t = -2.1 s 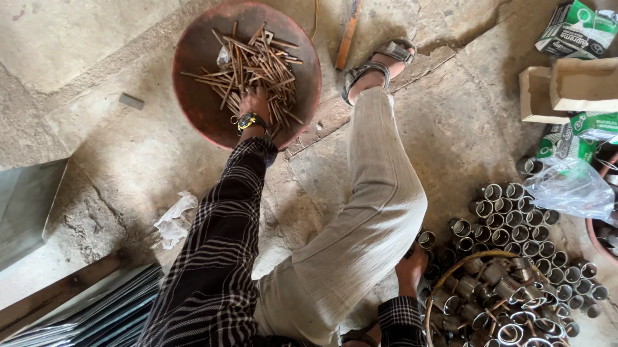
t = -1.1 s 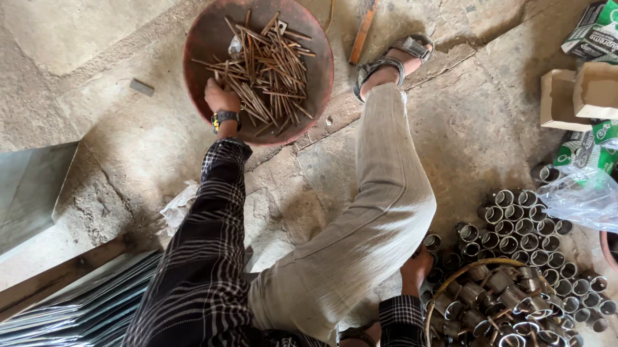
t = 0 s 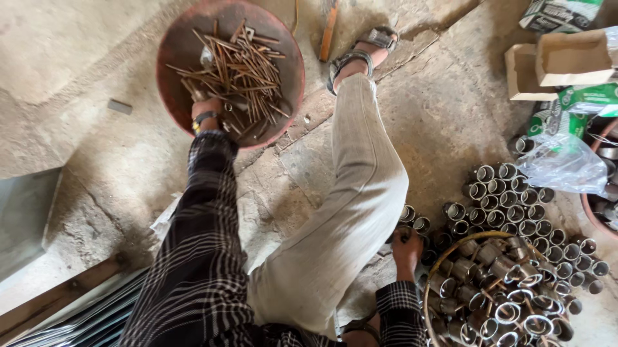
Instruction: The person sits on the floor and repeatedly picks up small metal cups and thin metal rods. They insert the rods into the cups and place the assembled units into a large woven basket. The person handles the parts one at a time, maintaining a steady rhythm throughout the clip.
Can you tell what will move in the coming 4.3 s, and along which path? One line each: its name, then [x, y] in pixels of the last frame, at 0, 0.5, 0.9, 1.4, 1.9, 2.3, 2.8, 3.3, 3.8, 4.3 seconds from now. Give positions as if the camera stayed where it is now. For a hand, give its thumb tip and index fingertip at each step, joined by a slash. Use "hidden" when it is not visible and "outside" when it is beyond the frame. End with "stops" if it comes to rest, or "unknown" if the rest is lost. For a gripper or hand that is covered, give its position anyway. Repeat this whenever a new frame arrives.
bundle of thin metal rods: [203, 96] [329, 125] outside [445, 299] [431, 306] [428, 302] [423, 300] [418, 307] stops
small metal cup: hidden hidden hidden hidden [463, 292] [463, 292] [461, 295] [534, 317] outside outside
left hand: [214, 97]/[208, 104] [332, 105]/[337, 80] [504, 293]/[499, 273] [428, 233]/[427, 237] [399, 232]/[399, 223] [395, 252]/[393, 250] [397, 252]/[402, 248] [449, 241]/[438, 230] [470, 250]/[483, 232] [491, 295]/[499, 268]
right hand: [395, 227]/[401, 225] [469, 239]/[439, 205] [499, 281]/[494, 263] [428, 260]/[419, 244] [399, 268]/[404, 269] [390, 266]/[405, 274] [405, 276]/[401, 283] [379, 257]/[381, 272] [430, 291]/[425, 287] outside/[496, 346]

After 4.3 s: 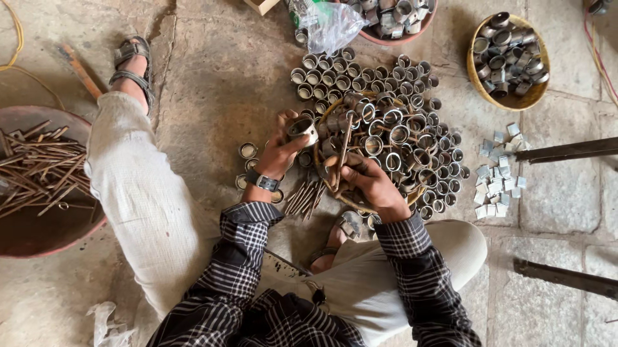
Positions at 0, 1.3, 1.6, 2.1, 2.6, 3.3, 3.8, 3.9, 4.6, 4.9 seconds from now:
small metal cup: [301, 130] [307, 121] [323, 127] [339, 131] [346, 135] [397, 113] [331, 148] [329, 155] [332, 160] [332, 160]
thin metal rod: [344, 149] [326, 154] [330, 153] [335, 149] [329, 138] [395, 111] [333, 150] [329, 159] [336, 164] [336, 164]
left hand: [306, 138]/[297, 117] [311, 140]/[309, 130] [319, 151]/[319, 139] [325, 156]/[326, 144] [327, 158]/[329, 151] [285, 124]/[275, 99] [306, 143]/[306, 138] [319, 153]/[318, 148] [296, 147]/[295, 148] [252, 169]/[238, 162]
right hand: [342, 169]/[328, 165] [336, 174]/[329, 166] [339, 172]/[337, 163] [341, 162]/[341, 155] [348, 152]/[348, 143] [400, 115]/[403, 101] [339, 150]/[344, 139] [337, 157]/[343, 146] [322, 200]/[321, 198] [295, 195]/[305, 199]

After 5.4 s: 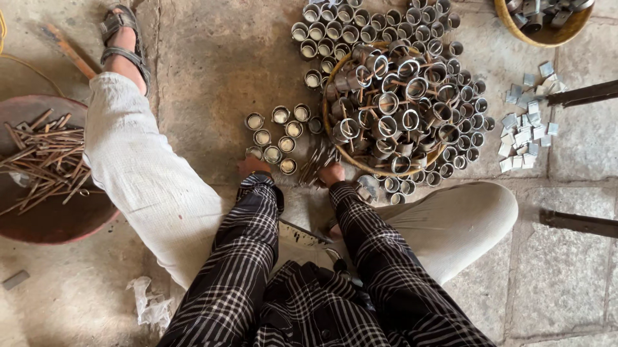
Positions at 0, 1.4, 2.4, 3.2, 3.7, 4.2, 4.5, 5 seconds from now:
small metal cup: [254, 154] [300, 101] [300, 100] [325, 111] [328, 110] [343, 113] [343, 114] [401, 99]
thin metal rod: hidden [329, 147] [327, 125] [334, 127] [340, 126] [341, 118] [332, 106] [393, 99]
left hand: [259, 160]/[251, 156] [296, 106]/[292, 103] [304, 114]/[293, 100] [324, 125]/[321, 110] [325, 125]/[324, 113] [333, 132]/[333, 122] [331, 131]/[332, 121] [333, 115]/[318, 77]
right hand: [315, 171]/[323, 172] [336, 154]/[328, 149] [347, 145]/[342, 133] [350, 139]/[347, 129] [351, 139]/[350, 130] [350, 132]/[353, 128] [350, 125]/[351, 124] [405, 99]/[405, 93]

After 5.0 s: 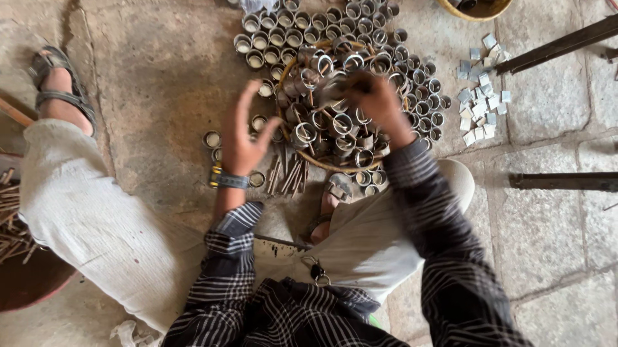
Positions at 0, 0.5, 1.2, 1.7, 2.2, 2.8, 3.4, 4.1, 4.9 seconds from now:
small metal cup: [335, 92] [389, 118] [383, 132] [393, 126] [386, 134] hidden hidden hidden hidden
thin metal rod: [336, 93] [387, 122] [383, 134] [393, 128] [385, 137] hidden hidden hidden hidden
small metal cup: hidden [238, 173] [238, 173] [238, 173] [238, 173] [238, 173] [233, 173] [233, 127] [247, 116]
thin metal rod: hidden hidden hidden hidden hidden hidden hidden [286, 143] [273, 143]
left hand: [277, 118]/[252, 84] [235, 108]/[219, 87] [237, 108]/[225, 92] [234, 115]/[225, 107] [215, 157]/[208, 157] [234, 181]/[222, 168] [239, 170]/[235, 172] [235, 123]/[235, 130] [253, 126]/[248, 117]
right hand: [347, 91]/[346, 85] [389, 124]/[385, 116] [386, 138]/[381, 132] [393, 123]/[395, 120] [386, 139]/[389, 132] [298, 209]/[294, 205] [277, 175]/[276, 170] [289, 160]/[285, 155] [291, 164]/[285, 148]

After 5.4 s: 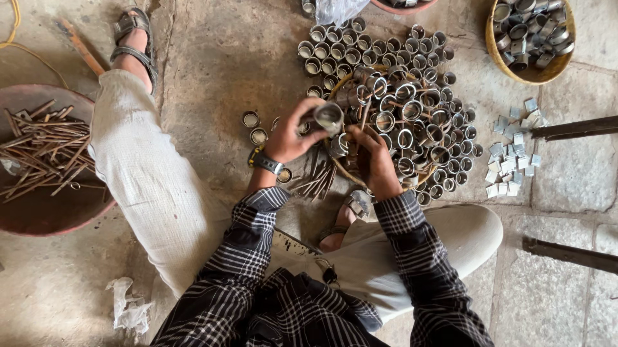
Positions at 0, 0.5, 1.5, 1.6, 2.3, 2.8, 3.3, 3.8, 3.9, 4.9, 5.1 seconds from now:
small metal cup: [327, 117] [325, 106] [321, 84] [303, 73] [322, 76] [320, 82] [318, 85] [319, 85] [315, 87] [336, 107] [327, 98]
thin metal rod: [362, 123] [421, 163] [535, 241] [507, 266] hidden hidden hidden hidden hidden [352, 104] [357, 100]
left hand: [331, 134]/[326, 105] [345, 131]/[310, 82] [322, 101]/[314, 96] [306, 90]/[297, 88] [321, 96]/[313, 89] [324, 99]/[316, 92] [325, 102]/[316, 95] [324, 104]/[315, 97] [322, 104]/[315, 96] [336, 125]/[334, 109] [328, 115]/[323, 100]
right hand: [354, 134]/[350, 131] [359, 135]/[356, 132] [541, 238]/[543, 236] [494, 263]/[496, 262] [369, 237]/[371, 237] [363, 229]/[365, 234] [365, 229]/[369, 238] [416, 251]/[423, 267] [465, 247]/[474, 266] [350, 114]/[352, 96] [358, 112]/[360, 93]

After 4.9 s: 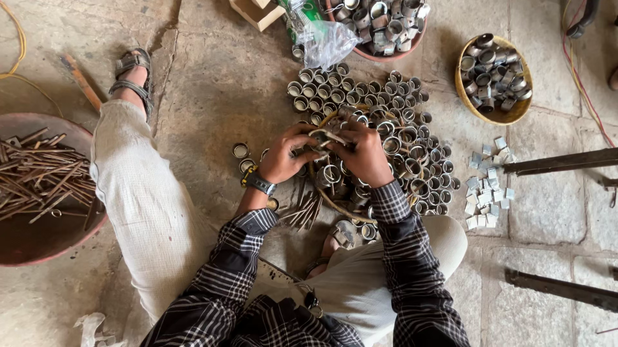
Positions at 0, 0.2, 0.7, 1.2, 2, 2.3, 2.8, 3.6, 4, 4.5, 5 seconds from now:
small metal cup: [320, 140] [312, 132] [308, 124] [312, 126] [322, 139] [323, 139] [330, 140] [386, 122] [353, 118] hidden hidden
thin metal rod: [333, 136] [337, 132] [325, 148] [327, 148] [334, 158] [333, 155] [328, 139] [390, 122] [355, 120] hidden hidden
left hand: [319, 156]/[317, 141] [312, 146]/[307, 133] [310, 141]/[303, 128] [315, 146]/[307, 135] [317, 155]/[317, 144] [319, 154]/[320, 145] [327, 159]/[326, 149] [306, 133]/[306, 113] [292, 121]/[293, 107] [273, 124]/[263, 109] [258, 178]/[249, 164]
right hand: [331, 145]/[333, 129] [338, 143]/[340, 126] [332, 164]/[331, 152] [334, 164]/[335, 160] [339, 176]/[338, 162] [340, 176]/[339, 161] [344, 157]/[351, 156] [401, 126]/[401, 119] [359, 131]/[356, 125] [318, 176]/[312, 174] [305, 203]/[302, 201]

